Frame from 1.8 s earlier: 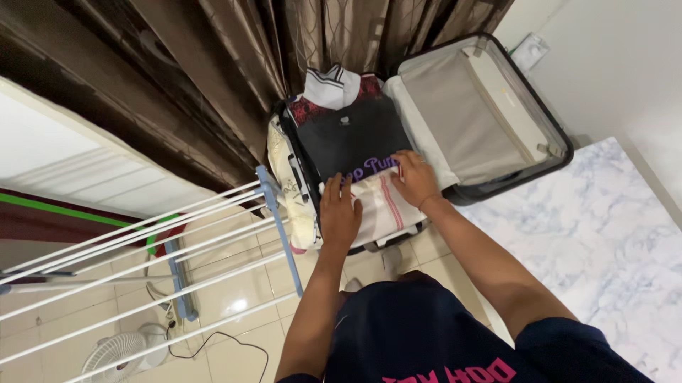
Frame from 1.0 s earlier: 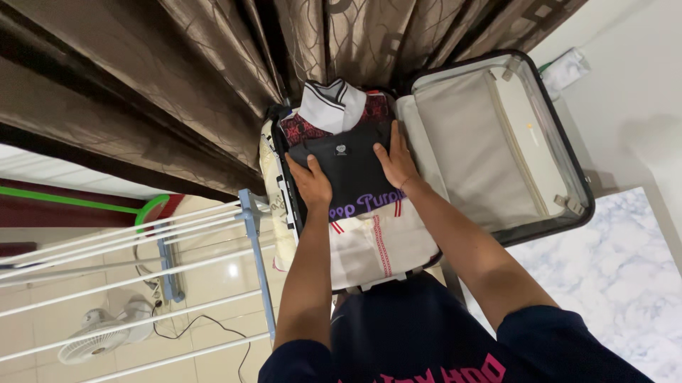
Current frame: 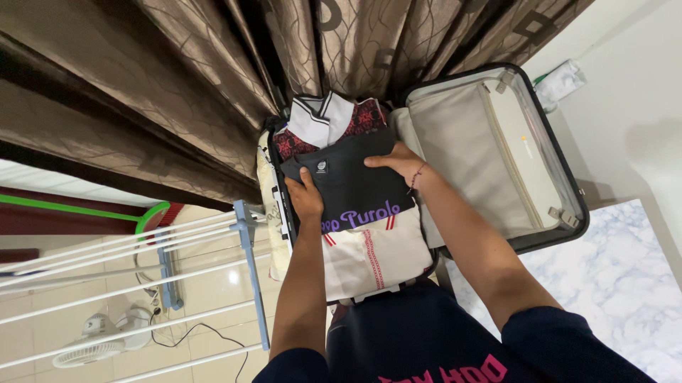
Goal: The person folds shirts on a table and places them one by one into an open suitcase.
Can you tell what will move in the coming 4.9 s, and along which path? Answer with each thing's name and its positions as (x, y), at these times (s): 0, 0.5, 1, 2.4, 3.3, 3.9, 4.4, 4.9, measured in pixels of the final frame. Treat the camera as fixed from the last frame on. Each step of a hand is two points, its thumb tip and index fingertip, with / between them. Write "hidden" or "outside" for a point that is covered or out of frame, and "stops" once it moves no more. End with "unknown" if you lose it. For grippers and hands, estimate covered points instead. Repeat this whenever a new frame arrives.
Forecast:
stack of folded shirts with black Deep Purple T-shirt: (340, 168) (334, 167) (327, 157) (668, 346) outside outside outside outside
black Dream Theater T-shirt: hidden hidden hidden (528, 342) outside outside outside outside
left hand: (303, 169)/(291, 171) (324, 192)/(293, 177) (313, 184)/(291, 169) (608, 273)/(595, 266) outside outside/(527, 362) (523, 371)/(523, 342) outside
right hand: (368, 163)/(365, 152) (348, 167)/(364, 126) (338, 154)/(361, 107) outside outside outside outside outside

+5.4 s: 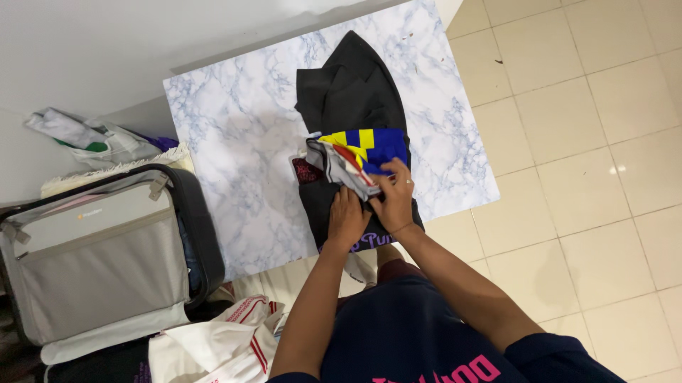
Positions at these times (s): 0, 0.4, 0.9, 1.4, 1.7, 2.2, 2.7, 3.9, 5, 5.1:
stack of folded shirts with black Deep Purple T-shirt: (356, 187) (351, 188) (346, 188) (345, 189) (348, 192) (347, 196) (320, 204) (247, 119) (239, 127) (239, 127)
black Dream Theater T-shirt: (352, 90) (352, 90) (352, 90) (352, 90) (352, 90) (352, 90) (352, 90) (366, 118) (376, 146) (368, 149)
left hand: (368, 212)/(357, 190) (368, 206)/(357, 196) (365, 208)/(353, 198) (361, 211)/(347, 193) (364, 212)/(348, 193) (295, 209)/(301, 207) (264, 204)/(288, 190) (288, 131)/(262, 116) (363, 130)/(362, 125) (349, 134)/(347, 127)
right hand: (368, 194)/(370, 178) (366, 169)/(391, 154) (362, 173)/(398, 144) (360, 208)/(373, 151) (373, 220)/(376, 160) (359, 199)/(358, 153) (329, 177)/(304, 137) (365, 88)/(360, 79) (415, 164)/(417, 159) (399, 184)/(400, 176)

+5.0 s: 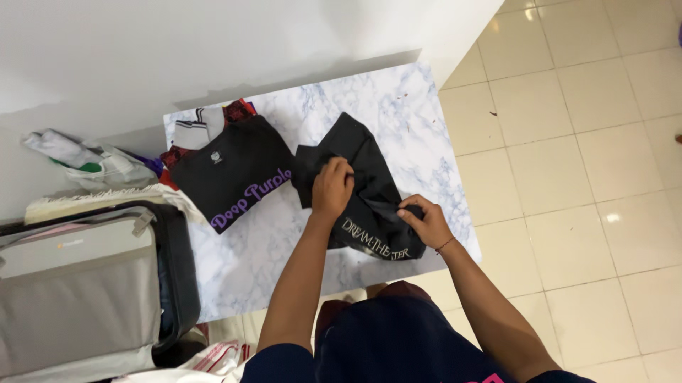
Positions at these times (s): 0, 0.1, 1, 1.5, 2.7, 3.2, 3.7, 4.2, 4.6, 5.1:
stack of folded shirts with black Deep Purple T-shirt: (226, 164) (226, 164) (226, 164) (226, 164) (226, 164) (226, 164) (226, 164) (235, 148) (222, 119) (212, 124)
black Dream Theater T-shirt: (362, 191) (354, 196) (320, 226) (359, 231) (374, 204) (375, 192) (372, 196) (369, 183) stops
left hand: (350, 176)/(349, 171) (335, 180)/(334, 175) (294, 280)/(280, 259) (314, 259)/(304, 242) (359, 145)/(342, 125) (350, 156)/(336, 138) (270, 219)/(256, 227) (232, 191)/(223, 199) (209, 157)/(192, 163) (272, 208)/(254, 198)
right hand: (400, 212)/(402, 207) (383, 232)/(384, 224) (371, 247)/(375, 219) (404, 267)/(419, 257) (447, 159)/(452, 157) (431, 167)/(432, 160) (369, 190)/(362, 173) (281, 166)/(291, 128) (259, 154)/(279, 119) (331, 171)/(329, 154)

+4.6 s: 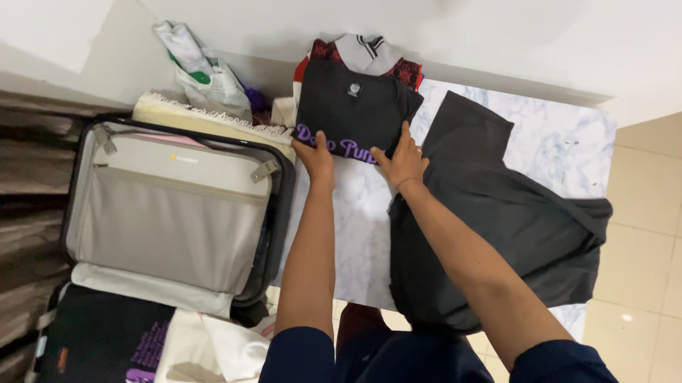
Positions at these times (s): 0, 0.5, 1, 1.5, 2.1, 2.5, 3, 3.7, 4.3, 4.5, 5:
stack of folded shirts with black Deep Purple T-shirt: (356, 102) (342, 106) stops
black Dream Theater T-shirt: (485, 223) (485, 223) (464, 230) (458, 244) (457, 265) (463, 266) (468, 268) (444, 274) (372, 250) (395, 240) (396, 233)
left hand: (321, 134)/(297, 131) (368, 216)/(355, 199) (437, 275)/(423, 249) (400, 265)/(394, 239) (396, 306)/(388, 277) (386, 274)/(380, 261) (366, 305)/(353, 302) (357, 304)/(341, 282) (303, 292)/(283, 276) (346, 295)/(332, 272) (396, 306)/(394, 291)
right hand: (373, 152)/(410, 123) (446, 204)/(453, 185) (503, 286)/(501, 272) (496, 316)/(501, 305) (492, 329)/(489, 317) (526, 295)/(530, 280) (471, 238)/(473, 219) (454, 168)/(447, 157) (356, 157)/(345, 133) (382, 228)/(368, 217) (473, 293)/(473, 281)

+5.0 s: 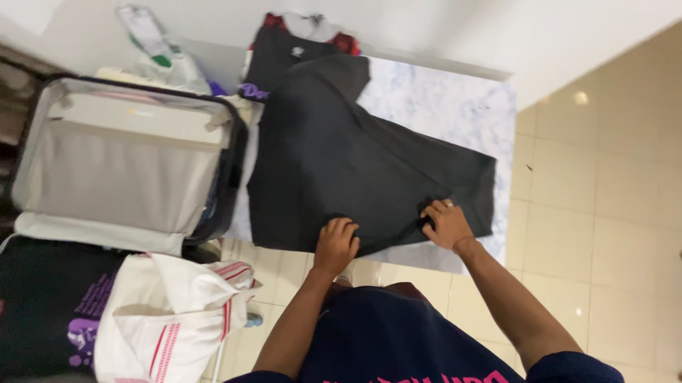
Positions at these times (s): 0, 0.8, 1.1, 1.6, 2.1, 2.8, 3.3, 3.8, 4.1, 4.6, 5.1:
black Dream Theater T-shirt: (354, 168) (378, 190) (384, 193) (380, 196) (385, 191) (399, 178) (386, 172) (386, 172) (386, 172) (386, 172) (374, 181)
left hand: (358, 238)/(356, 225) (375, 265)/(378, 257) (381, 267)/(380, 259) (394, 246)/(393, 223) (420, 191)/(421, 166) (440, 153)/(433, 127) (442, 146)/(433, 118) (414, 159)/(410, 136) (402, 221)/(388, 197) (317, 243)/(290, 242) (297, 254)/(300, 253)
right hand: (425, 224)/(424, 215) (469, 279)/(467, 265) (467, 271)/(470, 264) (467, 242)/(471, 226) (479, 198)/(480, 193) (512, 122)/(519, 117) (455, 152)/(464, 130) (435, 182)/(447, 159) (428, 233)/(436, 208) (434, 255)/(441, 232) (430, 273)/(431, 264)

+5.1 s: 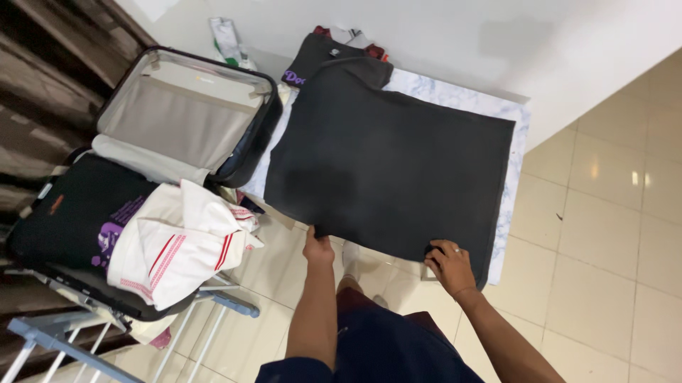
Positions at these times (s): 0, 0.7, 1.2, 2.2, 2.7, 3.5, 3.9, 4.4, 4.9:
black Dream Theater T-shirt: (384, 168) (391, 154) (403, 136) (407, 135) (400, 136) (411, 146) (411, 146) (411, 146) (417, 161)
left hand: (306, 229)/(310, 233) (307, 165)/(301, 165) (358, 191)/(353, 171) (290, 165)/(287, 163) (284, 173)/(282, 168) (328, 184)/(316, 165) (340, 183)/(323, 165) (408, 211)/(397, 190) (417, 207)/(421, 206)
right hand: (426, 263)/(428, 254) (447, 232)/(445, 224) (463, 211)/(461, 195) (351, 127)/(361, 117) (339, 112)/(346, 101) (332, 188)/(322, 168) (367, 200)/(357, 187) (451, 228)/(443, 216) (492, 240)/(492, 237)

